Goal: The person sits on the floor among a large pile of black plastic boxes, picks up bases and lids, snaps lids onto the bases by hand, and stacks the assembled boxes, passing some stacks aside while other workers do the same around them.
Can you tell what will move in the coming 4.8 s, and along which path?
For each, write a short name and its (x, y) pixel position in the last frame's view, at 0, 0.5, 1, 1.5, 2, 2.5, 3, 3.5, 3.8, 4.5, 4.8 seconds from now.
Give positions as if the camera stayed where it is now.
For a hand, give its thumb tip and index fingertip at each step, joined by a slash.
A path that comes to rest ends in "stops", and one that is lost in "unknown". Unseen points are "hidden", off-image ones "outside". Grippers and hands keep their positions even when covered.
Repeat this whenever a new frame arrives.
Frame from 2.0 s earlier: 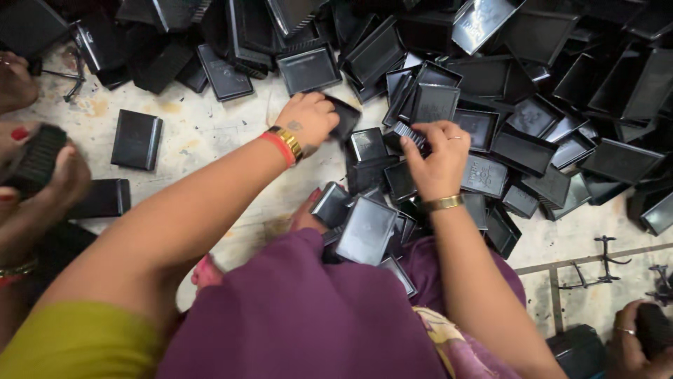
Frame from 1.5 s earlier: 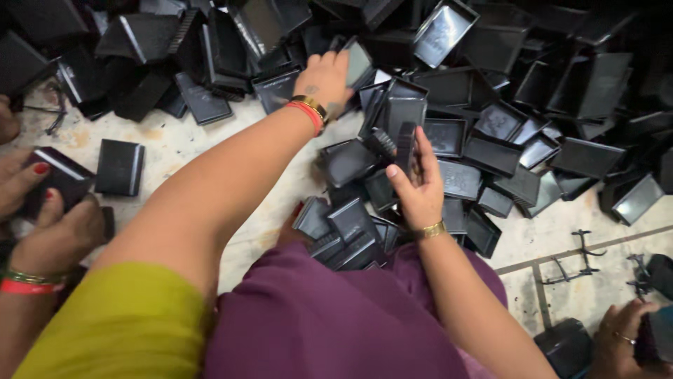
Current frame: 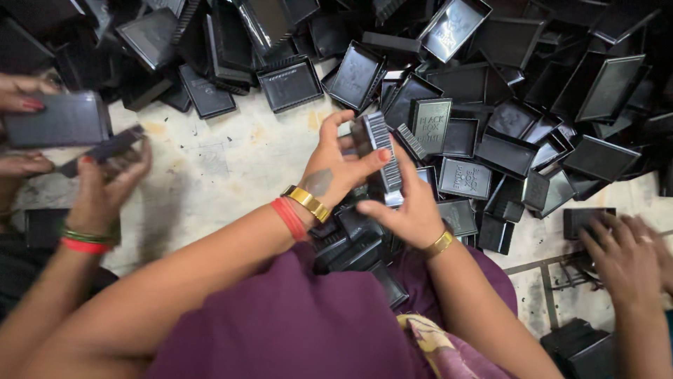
black ribbed box base: (383, 158) (380, 217) stops
black plastic box lid: (365, 147) (380, 214) stops
black plastic box lid: hidden hidden (449, 143) (412, 89) hidden hidden hidden hidden hidden hidden hidden
black ribbed box base: hidden hidden hidden (349, 135) (327, 149) (380, 185) (398, 203) (388, 301) (388, 301) hidden hidden
black plastic box lid: hidden hidden hidden (459, 85) (459, 88) (398, 165) (400, 194) (388, 298) (388, 298) hidden hidden
black ribbed box base: (355, 76) (355, 76) (355, 76) (355, 76) (355, 76) (355, 76) (355, 76) (355, 76) (360, 75) (232, 164) (274, 150)
left hand: (386, 161)/(356, 117) (377, 171)/(365, 148) (368, 205)/(358, 182) (365, 145)/(351, 105) (309, 119)/(314, 117) (362, 162)/(358, 125) (392, 221)/(386, 178) (382, 196)/(381, 178) (362, 105)/(350, 62) (288, 167)/(270, 131) (287, 161)/(274, 131)
right hand: (373, 196)/(389, 147) (422, 142)/(434, 138) (471, 142)/(484, 126) (394, 95)/(390, 86) (446, 109)/(462, 89) (423, 185)/(418, 161) (451, 179)/(427, 182) (410, 164)/(424, 146) (394, 152)/(410, 109) (460, 86)/(461, 60) (438, 144)/(457, 118)

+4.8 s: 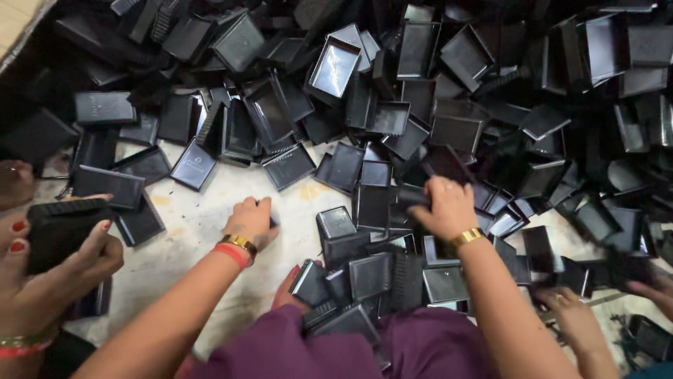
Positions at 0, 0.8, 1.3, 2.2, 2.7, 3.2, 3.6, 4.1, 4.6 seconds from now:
black ribbed box base: (267, 218) (368, 240) (371, 249) (397, 293) (411, 274) stops
black plastic box lid: (414, 196) (398, 250) (399, 259) (392, 289) (406, 273) (406, 273) (406, 273) hidden hidden
black ribbed box base: hidden hidden hidden (412, 218) (403, 214) (406, 220) (439, 208) (405, 227) (359, 223)
black plastic box lid: hidden (343, 172) (343, 172) (343, 172) (346, 167) (334, 165) (315, 165) (259, 244) (255, 222)
left hand: (279, 228)/(269, 200) (381, 279)/(378, 204) (380, 282)/(375, 208) (391, 339)/(387, 280) (333, 185)/(340, 176) (318, 184)/(320, 183) (316, 199)/(315, 189) (261, 239)/(251, 219) (275, 231)/(246, 212)
right hand: (415, 213)/(431, 190) (408, 259)/(396, 229) (411, 269)/(399, 241) (434, 243)/(411, 260) (412, 215)/(420, 197) (398, 236)/(420, 220) (420, 219)/(453, 214) (415, 226)/(412, 221) (364, 242)/(371, 220)

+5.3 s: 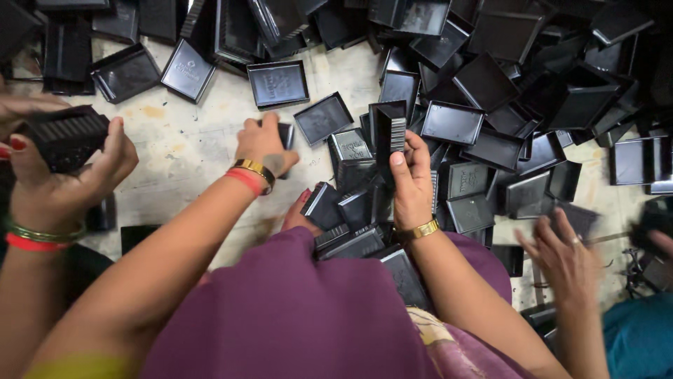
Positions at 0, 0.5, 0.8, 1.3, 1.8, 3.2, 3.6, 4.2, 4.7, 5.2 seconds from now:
black ribbed box base: (391, 137) (372, 143) (373, 156) hidden hidden hidden hidden hidden hidden hidden
black plastic box lid: (281, 138) (351, 144) (365, 159) hidden hidden hidden hidden hidden hidden hidden
black plastic box base: (323, 117) (323, 117) (323, 117) (323, 117) (327, 113) (370, 149) (374, 161) (428, 206) (403, 214) (403, 214)
black plastic box lid: (453, 122) (453, 122) (453, 122) (453, 122) (436, 125) (383, 141) (389, 151) (424, 199) (404, 212) (404, 212)
black ribbed box base: (278, 83) (278, 83) (278, 83) (278, 83) (278, 83) (278, 83) (278, 83) (278, 83) (280, 95) (279, 138)
black plastic box lid: hidden hidden hidden hidden hidden (428, 135) (428, 135) (428, 135) (422, 132) (404, 136)
left hand: (305, 155)/(285, 115) (366, 145)/(338, 119) (352, 146)/(345, 134) (377, 223)/(377, 205) (315, 146)/(314, 124) (386, 186)/(366, 97) (384, 184)/(358, 102) (406, 248)/(412, 187) (288, 112)/(289, 97) (279, 138)/(265, 111)
right hand: (397, 155)/(403, 131) (366, 188)/(385, 145) (380, 191)/(388, 154) (493, 139)/(466, 137) (428, 141)/(441, 119) (409, 169)/(406, 163) (414, 177)/(406, 151) (503, 162)/(443, 173) (415, 146)/(444, 141) (393, 155)/(417, 137)

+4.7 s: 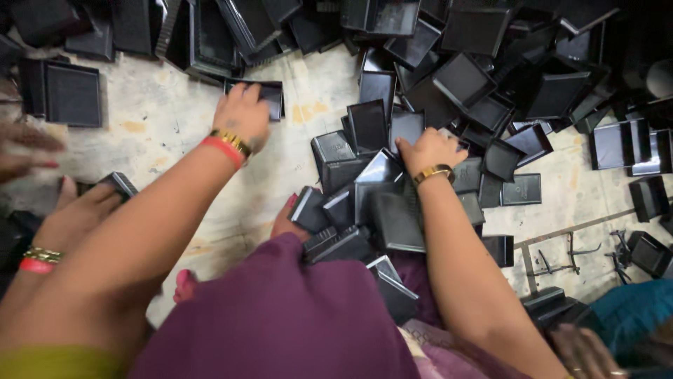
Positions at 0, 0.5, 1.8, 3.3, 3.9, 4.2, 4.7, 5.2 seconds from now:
black ribbed box base: (258, 100) (261, 144) (336, 160) hidden hidden hidden hidden hidden
black plastic box lid: (406, 130) (388, 134) (338, 165) hidden hidden hidden hidden hidden
black ribbed box base: hidden (270, 113) (259, 123) (267, 153) (262, 149) (261, 153) (280, 127) (332, 165)
black plastic box lid: hidden hidden hidden hidden hidden (387, 100) (387, 107) (362, 143)
left hand: (270, 118)/(271, 103) (263, 144)/(248, 118) (334, 170)/(320, 134) (257, 140)/(253, 132) (265, 171)/(264, 139) (263, 176)/(263, 138) (288, 141)/(257, 88) (326, 169)/(321, 109)
right hand: (400, 144)/(429, 137) (378, 154)/(402, 135) (363, 191)/(347, 157) (382, 139)/(399, 119) (375, 150)/(388, 126) (390, 142)/(397, 106) (383, 127)/(397, 98) (393, 130)/(384, 111)

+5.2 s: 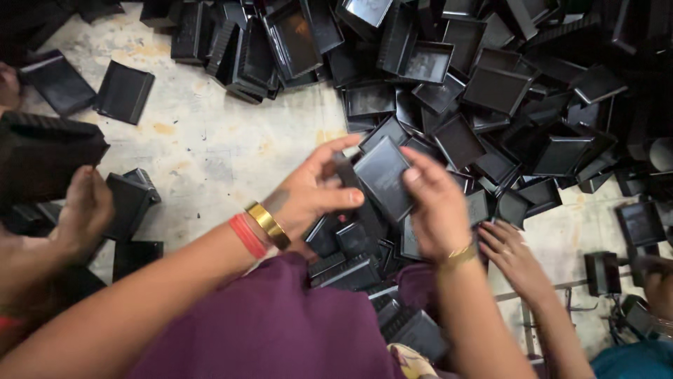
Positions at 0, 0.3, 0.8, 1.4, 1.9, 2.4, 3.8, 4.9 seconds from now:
black ribbed box base: (355, 195) (366, 203) (384, 211) (357, 230) (357, 230) (357, 230) hidden hidden
black plastic box lid: (384, 177) (387, 190) (384, 203) (357, 227) (357, 227) (357, 227) hidden hidden
black plastic box base: hidden hidden hidden hidden (348, 131) (267, 166) (360, 219) (352, 244)
black plastic box lid: hidden hidden hidden hidden (421, 157) (420, 159) (373, 209) (352, 240)
black ribbed box base: hidden (387, 141) (387, 141) (387, 141) (360, 111) (288, 129) stops
left hand: (353, 199)/(353, 142) (370, 212)/(366, 153) (375, 220)/(367, 193) (365, 223)/(368, 202) (336, 132)/(339, 131) (254, 162)/(236, 152) (350, 225)/(341, 161) (299, 166)/(312, 146)
right hand: (417, 169)/(409, 151) (384, 217)/(385, 165) (421, 217)/(412, 190) (416, 149)/(408, 134) (409, 154)/(434, 140) (403, 174)/(440, 170) (386, 225)/(374, 198) (499, 182)/(520, 182)

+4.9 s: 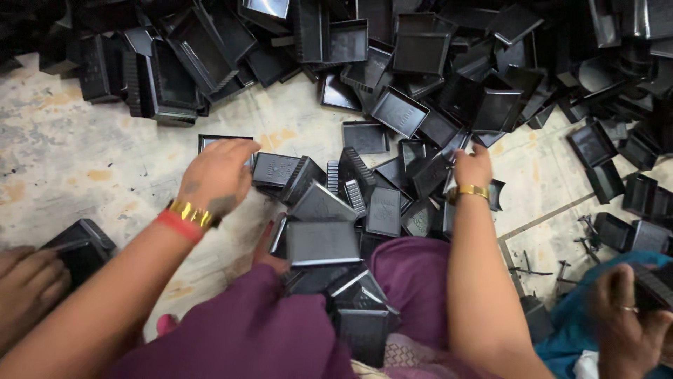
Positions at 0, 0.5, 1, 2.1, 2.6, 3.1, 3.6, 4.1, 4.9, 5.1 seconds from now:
black ribbed box base: (224, 145) (215, 175) (203, 196) (279, 182) (300, 204) (320, 213) (339, 221) (380, 218) (398, 218) (383, 208)
black plastic box lid: hidden (506, 155) (507, 162) (325, 176) (316, 200) (360, 172) (341, 209) (373, 206) (390, 204) (375, 197)
left hand: (252, 175)/(260, 152) (201, 166)/(200, 163) (224, 214)/(206, 176) (295, 188)/(280, 159) (297, 202)/(286, 172) (312, 209)/(287, 157) (336, 232)/(321, 196) (357, 246)/(367, 197) (363, 245)/(386, 206) (356, 236)/(366, 193)
right hand: (454, 139)/(474, 134) (468, 128)/(483, 126) (488, 180)/(500, 173) (335, 202)/(341, 165) (332, 221)/(312, 187) (371, 184)/(351, 167) (381, 207)/(357, 192) (433, 170)/(383, 187) (440, 139)/(405, 174) (440, 156)/(395, 175)

